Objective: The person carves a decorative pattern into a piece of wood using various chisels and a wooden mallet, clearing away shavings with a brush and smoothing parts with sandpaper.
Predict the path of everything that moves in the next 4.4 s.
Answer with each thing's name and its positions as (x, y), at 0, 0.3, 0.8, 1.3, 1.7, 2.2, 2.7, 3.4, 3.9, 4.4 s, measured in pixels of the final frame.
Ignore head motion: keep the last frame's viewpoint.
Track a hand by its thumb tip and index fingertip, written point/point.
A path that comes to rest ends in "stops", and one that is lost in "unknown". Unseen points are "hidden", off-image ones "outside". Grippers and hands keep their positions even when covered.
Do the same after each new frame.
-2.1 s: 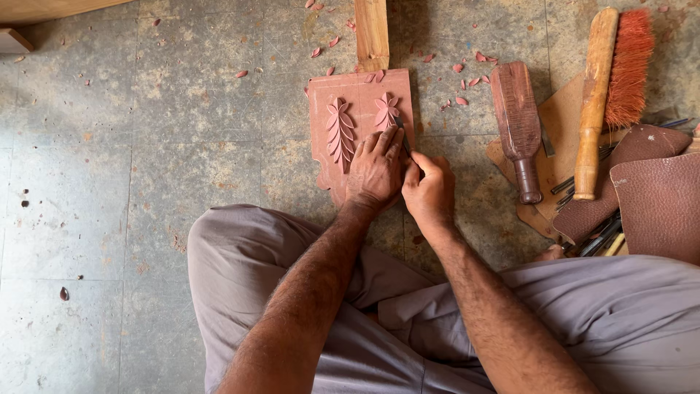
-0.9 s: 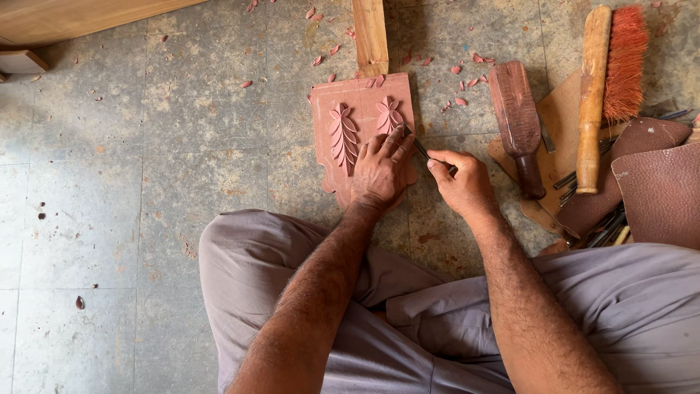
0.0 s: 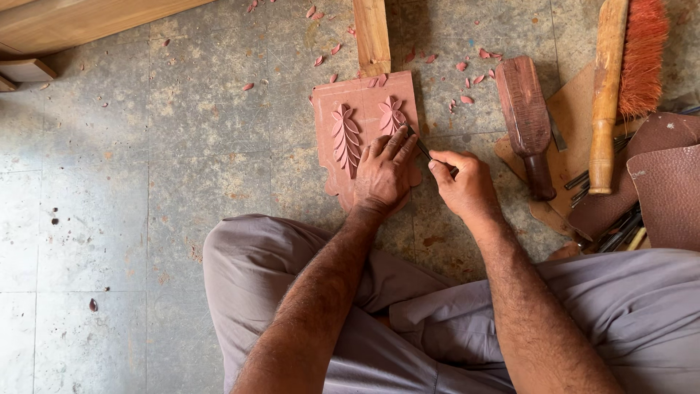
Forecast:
chisel with dark wooden handle: (430, 159) (430, 160) (421, 159) (416, 134) (425, 156) (428, 156) (415, 154) stops
left hand: (406, 169)/(414, 132) (406, 166)/(414, 133) (411, 161)/(406, 131) (409, 155)/(402, 125) (411, 166)/(408, 127) (407, 166)/(412, 130) (408, 155)/(403, 124) stops
right hand: (432, 163)/(433, 154) (431, 164)/(432, 154) (420, 165)/(422, 155) (415, 145)/(416, 135) (427, 161)/(428, 151) (428, 160)/(430, 151) (417, 160)/(417, 149) (407, 151)/(411, 141) (412, 155)/(413, 141) (407, 151)/(410, 139)

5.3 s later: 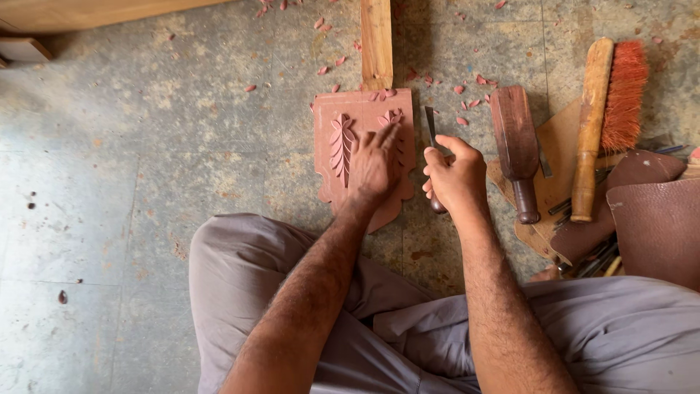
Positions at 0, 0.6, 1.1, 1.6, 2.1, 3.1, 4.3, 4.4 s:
chisel with dark wooden handle: (435, 153) (412, 174) (410, 172) (408, 169) (406, 167) (415, 166) (408, 173) (408, 172)
left hand: (380, 164)/(393, 122) (404, 167)/(402, 138) (401, 164)/(403, 135) (398, 160)/(399, 132) (397, 160)/(397, 131) (401, 164)/(403, 135) (398, 157)/(404, 137) (398, 156)/(403, 136)
right hand: (427, 152)/(435, 138) (411, 172)/(415, 156) (408, 169)/(410, 154) (405, 165)/(409, 150) (404, 163)/(406, 146) (411, 162)/(413, 146) (405, 169)/(406, 154) (406, 169)/(407, 154)

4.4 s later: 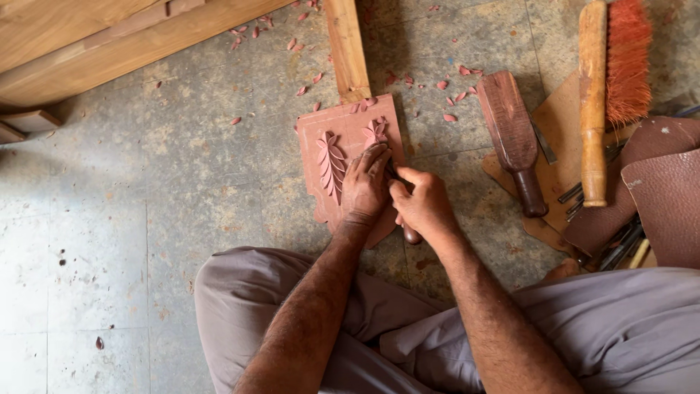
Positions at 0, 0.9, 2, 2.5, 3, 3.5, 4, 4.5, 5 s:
chisel with dark wooden handle: (396, 187) (393, 182) (397, 173) (402, 175) (416, 176) (398, 194) stops
right hand: (393, 186)/(394, 168) (389, 180)/(391, 162) (396, 171)/(398, 152) (393, 173)/(396, 156) (408, 168)/(411, 156) (392, 189)/(402, 171) (394, 186)/(395, 170) (393, 183)/(396, 168) (395, 187)/(398, 174)

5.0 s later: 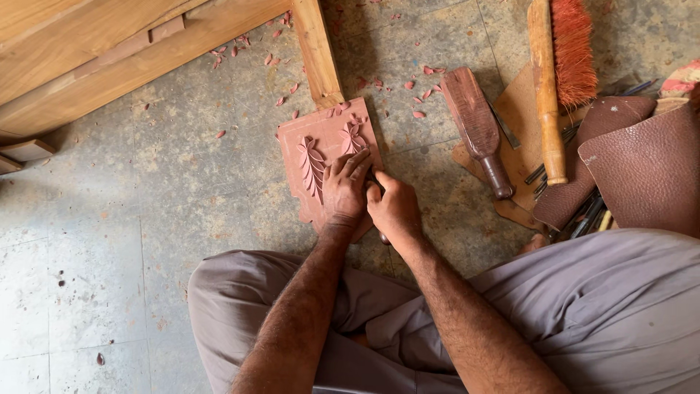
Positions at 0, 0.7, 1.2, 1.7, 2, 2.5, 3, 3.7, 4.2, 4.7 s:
left hand: (367, 178)/(369, 155) (367, 175)/(368, 152) (365, 168)/(365, 148) (364, 173)/(364, 151) (366, 170)/(365, 150) (369, 179)/(366, 156) (364, 174)/(363, 152) (367, 176)/(362, 149) (352, 171)/(359, 147) (362, 177)/(360, 150)
right hand: (372, 184)/(375, 173) (369, 180)/(370, 165) (370, 182)/(371, 168) (367, 183)/(371, 168) (370, 182)/(371, 168) (371, 187)/(375, 172) (366, 182)/(367, 165) (369, 175)/(374, 159) (370, 185)/(373, 169) (363, 182)/(361, 166)

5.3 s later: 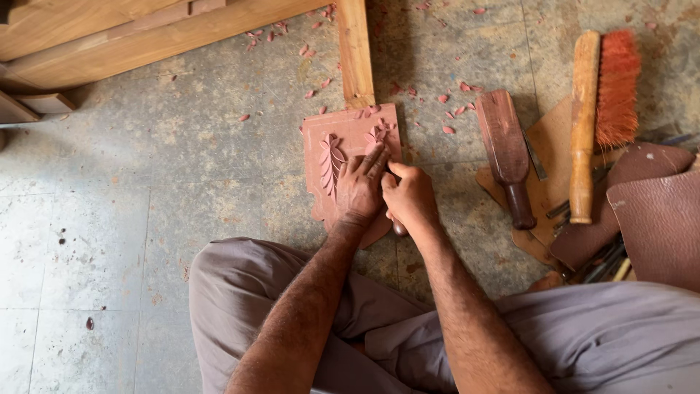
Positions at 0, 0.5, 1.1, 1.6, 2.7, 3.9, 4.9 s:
chisel with dark wooden handle: (390, 181) (390, 181) (402, 178) (399, 180) (396, 195) stops
left hand: (383, 175)/(384, 148) (384, 178)/(385, 150) (363, 173)/(372, 141) (383, 176)/(374, 157) (392, 182)/(391, 157) (391, 183)/(388, 158) (393, 189)/(389, 160)
right hand: (385, 176)/(389, 163) (385, 177)/(388, 162) (396, 171)/(403, 161) (389, 174)/(395, 161) (392, 189)/(396, 177) stops

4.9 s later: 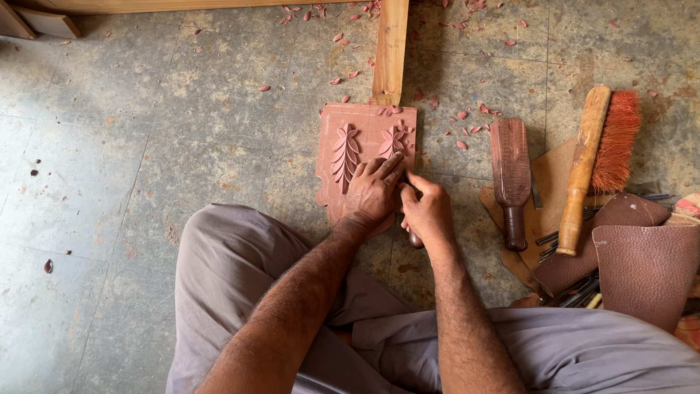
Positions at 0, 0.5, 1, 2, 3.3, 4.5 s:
chisel with dark wooden handle: (407, 194) (406, 193) (404, 192) (425, 191) (409, 194) (409, 195)
left hand: (400, 187)/(401, 159) (399, 185)/(402, 159) (398, 186)/(401, 160) (416, 190)/(421, 172) (402, 188)/(407, 160) (402, 188)/(406, 163)
right hand: (404, 189)/(406, 172) (404, 188)/(405, 173) (404, 186)/(405, 170) (423, 185)/(428, 172) (409, 188)/(405, 173) (409, 191)/(407, 176)

